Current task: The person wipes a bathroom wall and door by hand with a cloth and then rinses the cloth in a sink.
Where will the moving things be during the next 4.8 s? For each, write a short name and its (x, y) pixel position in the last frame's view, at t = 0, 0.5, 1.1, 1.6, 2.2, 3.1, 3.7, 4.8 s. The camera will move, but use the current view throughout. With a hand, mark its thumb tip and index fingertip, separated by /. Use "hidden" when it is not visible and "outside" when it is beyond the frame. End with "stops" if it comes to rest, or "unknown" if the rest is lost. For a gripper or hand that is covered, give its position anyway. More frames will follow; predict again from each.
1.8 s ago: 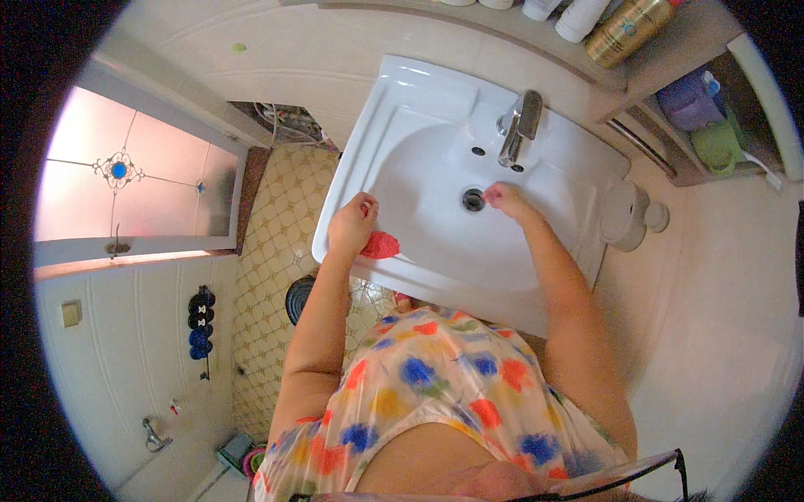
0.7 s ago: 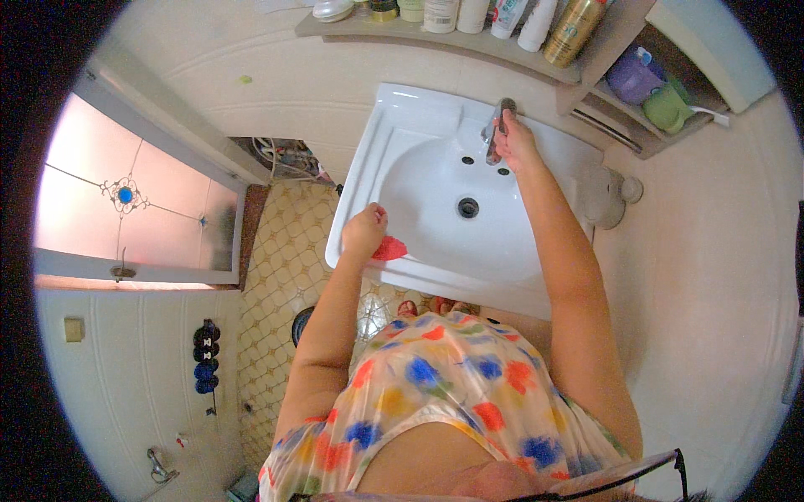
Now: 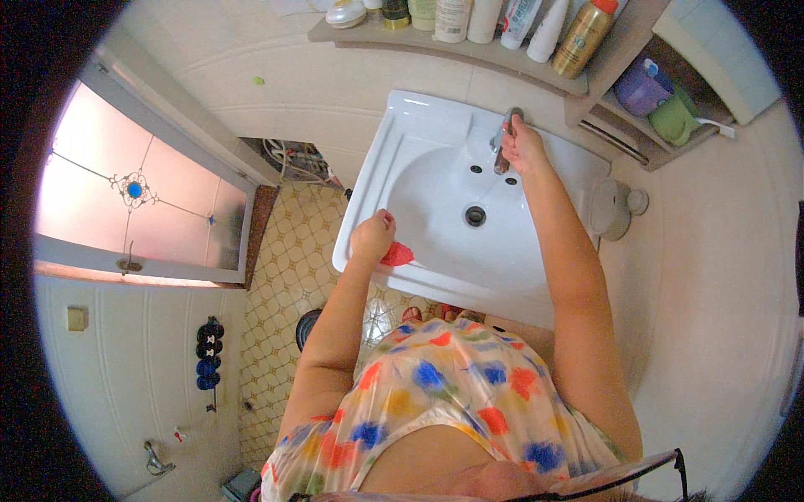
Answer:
right hand: (515, 115)/(505, 127) (491, 149)/(478, 167) (458, 194)/(453, 197) (488, 212)/(489, 214) (504, 168)/(508, 146) (487, 253)/(483, 256) (490, 232)/(479, 220) (471, 245)/(478, 222)

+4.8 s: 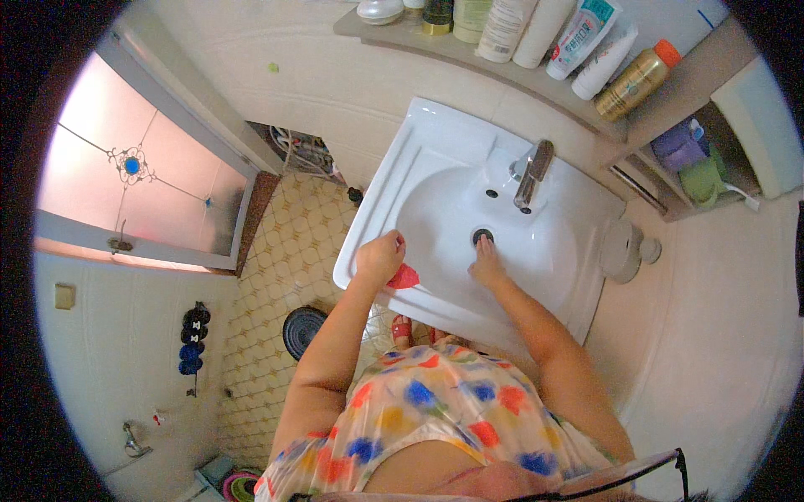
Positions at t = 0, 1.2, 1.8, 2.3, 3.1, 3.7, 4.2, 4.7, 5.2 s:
red cloth: (403, 277) (441, 238) (447, 240) (458, 241) (467, 247) (470, 255) (483, 260) (459, 248) (458, 235)
left hand: (402, 248)/(398, 245) (429, 229)/(436, 208) (435, 220)/(442, 213) (438, 216)/(448, 218) (469, 215)/(474, 214) (476, 224)/(479, 221) (452, 248)/(458, 234) (450, 233)/(446, 219) (452, 224)/(462, 230)
right hand: (473, 265)/(482, 242) (531, 175)/(553, 149) (541, 158)/(547, 136) (511, 211)/(517, 200) (486, 249)/(491, 240) (496, 254)/(504, 247) (505, 261)/(505, 256) (481, 263)/(484, 245) (447, 253)/(453, 254)

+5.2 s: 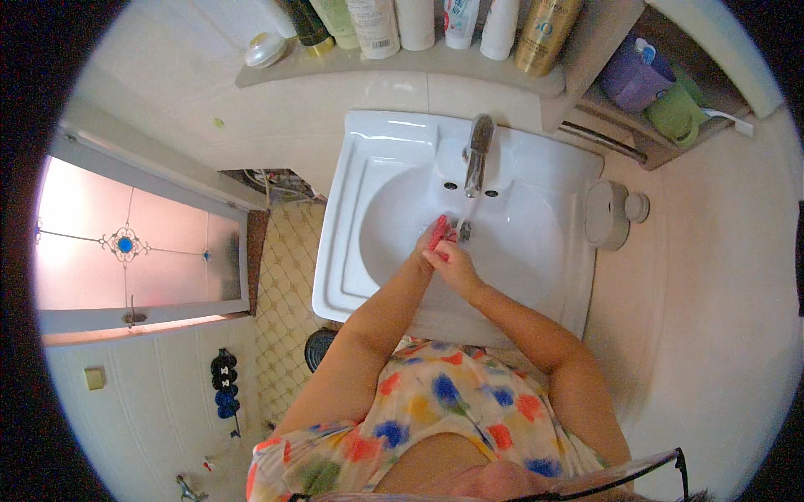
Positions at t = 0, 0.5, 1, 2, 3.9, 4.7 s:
red cloth: (440, 232) (455, 232) (457, 227) (441, 238) (465, 247) (480, 232)
left hand: (434, 221)/(444, 226) (441, 216)/(459, 219) (449, 219)/(463, 225) (435, 221)/(441, 214) (458, 220)/(472, 228) (473, 248)/(477, 226)
right hand: (429, 254)/(436, 253) (481, 233)/(483, 225) (445, 245)/(450, 249) (490, 200)/(487, 174) (465, 227)/(470, 233) (489, 234)/(484, 221)

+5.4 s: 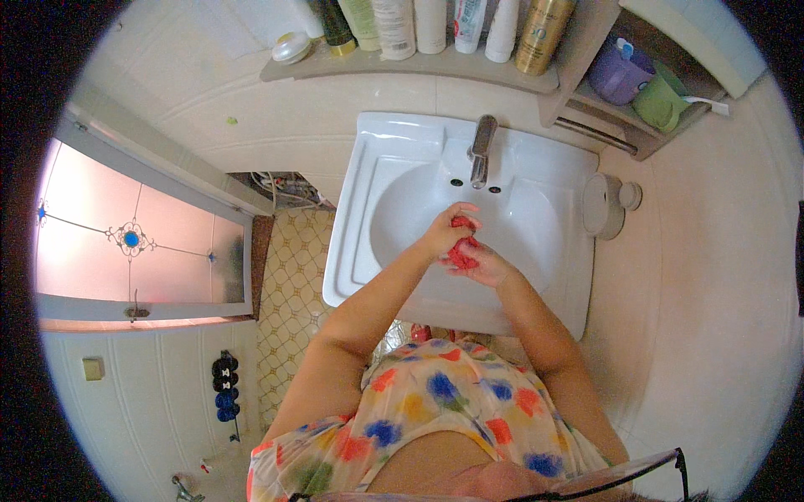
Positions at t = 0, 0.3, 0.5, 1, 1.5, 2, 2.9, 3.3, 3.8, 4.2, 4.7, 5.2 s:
red cloth: (462, 246) (464, 243) (466, 243) (468, 241) (432, 249) (319, 283) (225, 353) (207, 390) (227, 435) (286, 483) outside outside
left hand: (476, 228)/(478, 214) (481, 226)/(486, 219) (478, 218)/(482, 226) (479, 219)/(484, 225) (428, 239)/(416, 223) (303, 269)/(299, 259) (207, 361)/(208, 354) (196, 400)/(193, 386) (232, 453)/(229, 448) outside (387, 492)/(391, 490) outside
right hand: (467, 240)/(450, 242) (448, 259)/(450, 261) (441, 246)/(441, 246) (456, 257)/(462, 253) (432, 261)/(435, 243) (373, 259)/(367, 241) (226, 328)/(227, 317) (211, 392)/(215, 397) (213, 431)/(223, 439) (274, 481)/(281, 479) outside outside

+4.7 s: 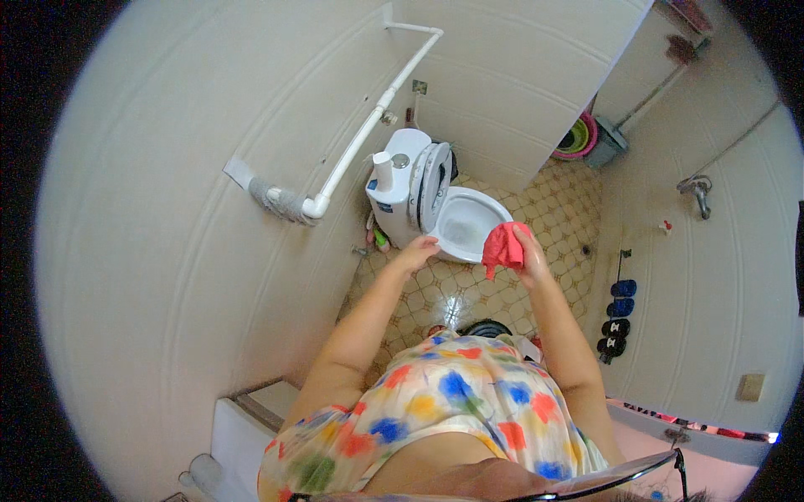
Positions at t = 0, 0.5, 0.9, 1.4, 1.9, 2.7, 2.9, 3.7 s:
red cloth: (504, 248) (507, 209) (509, 190) (427, 231) (374, 340) (391, 328) (396, 332) (393, 326)
left hand: (438, 248)/(437, 243) (425, 215)/(417, 209) (442, 212)/(429, 211) (418, 224)/(414, 221) (364, 338)/(363, 334) (381, 340)/(384, 333) (385, 342)/(389, 333) (381, 332)/(386, 327)
right hand: (518, 227)/(510, 225) (515, 183)/(508, 184) (511, 172)/(501, 174) (435, 218)/(428, 224) (377, 288)/(377, 286) (384, 231)/(382, 224) (376, 228)/(375, 220) (362, 218)/(363, 209)

